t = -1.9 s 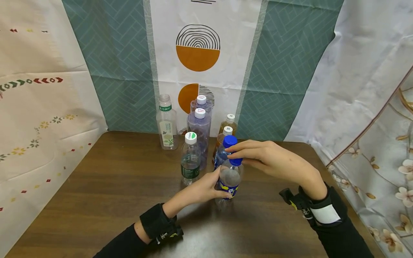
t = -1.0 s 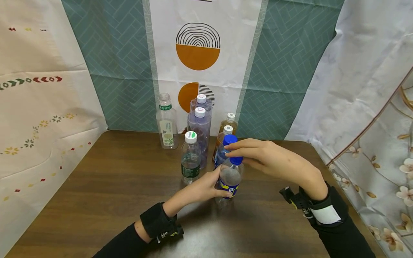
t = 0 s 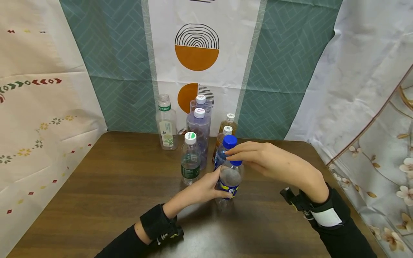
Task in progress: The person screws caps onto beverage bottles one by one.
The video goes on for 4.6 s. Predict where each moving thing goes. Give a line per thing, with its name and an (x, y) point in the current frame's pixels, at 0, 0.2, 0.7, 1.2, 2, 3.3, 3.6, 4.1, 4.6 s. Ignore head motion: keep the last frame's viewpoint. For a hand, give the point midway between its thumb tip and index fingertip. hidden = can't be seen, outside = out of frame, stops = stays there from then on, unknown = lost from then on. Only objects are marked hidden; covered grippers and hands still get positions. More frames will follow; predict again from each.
clear bottle with blue and yellow label: (230, 180) (230, 180) (228, 181) (225, 183) (226, 181) (159, 155) (168, 152) (167, 158) (168, 156)
blue bottle cap: (236, 163) (236, 162) (236, 159) (236, 161) (237, 159) (162, 128) (169, 126) (169, 130) (168, 130)
left hand: (231, 181) (230, 181) (231, 182) (231, 184) (230, 183) (163, 154) (170, 152) (173, 156) (162, 155)
right hand: (234, 162) (234, 162) (233, 160) (235, 161) (252, 170) (250, 172) stops

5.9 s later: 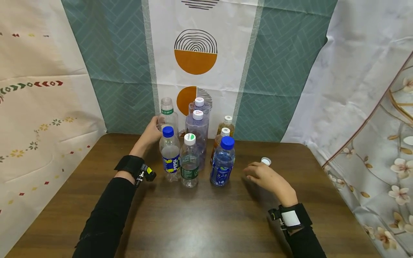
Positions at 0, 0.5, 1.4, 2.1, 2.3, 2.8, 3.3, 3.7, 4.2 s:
clear square bottle with green and white label: (168, 121) (162, 123) (138, 157) (172, 171) (181, 177) (202, 181) (213, 183) stops
left hand: (164, 124) (156, 127) (133, 159) (169, 177) (180, 181) (201, 181) (211, 183) (210, 180) (210, 180)
right hand: (244, 174) (243, 174) (244, 174) (247, 174) (247, 174) (247, 175) (247, 174) (250, 171) (258, 162)

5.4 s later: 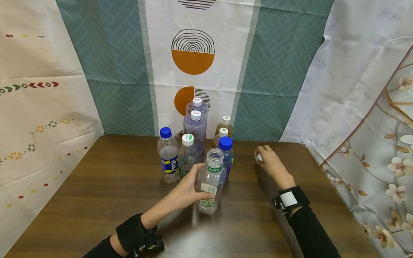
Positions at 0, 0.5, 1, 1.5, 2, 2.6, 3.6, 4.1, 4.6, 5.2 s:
white bottle cap: (259, 158) (246, 152) (230, 152) (215, 149) (215, 152) stops
right hand: (256, 159) (241, 152) (225, 153) (214, 154) (214, 157) (212, 157) (209, 158) (209, 159) (212, 159) (210, 155)

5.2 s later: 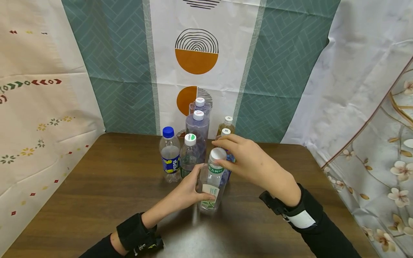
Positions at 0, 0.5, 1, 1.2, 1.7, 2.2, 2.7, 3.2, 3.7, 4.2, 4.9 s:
clear square bottle with green and white label: (212, 183) (212, 184) (212, 184) (212, 184) (212, 184) (212, 184) (212, 184) (212, 185) (212, 185) (175, 195) (148, 133)
white bottle cap: (218, 154) (217, 159) (218, 155) (218, 155) (218, 160) (217, 159) (217, 161) (219, 157) (218, 157) (172, 162) (142, 104)
left hand: (209, 180) (208, 180) (209, 180) (209, 180) (209, 180) (209, 180) (210, 181) (210, 182) (209, 182) (174, 192) (143, 132)
right hand: (213, 155) (213, 161) (211, 158) (210, 157) (216, 162) (216, 161) (215, 161) (224, 162) (241, 179) (239, 185) (240, 185)

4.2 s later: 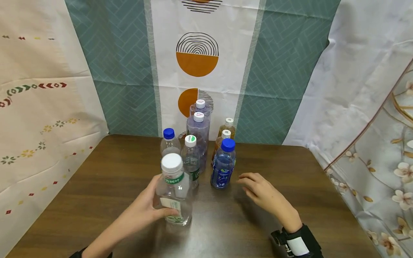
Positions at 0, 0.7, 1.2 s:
clear square bottle with green and white label: (175, 195) (149, 134) (171, 125)
white bottle cap: (172, 163) (144, 106) (170, 109)
left hand: (173, 192) (145, 133) (167, 133)

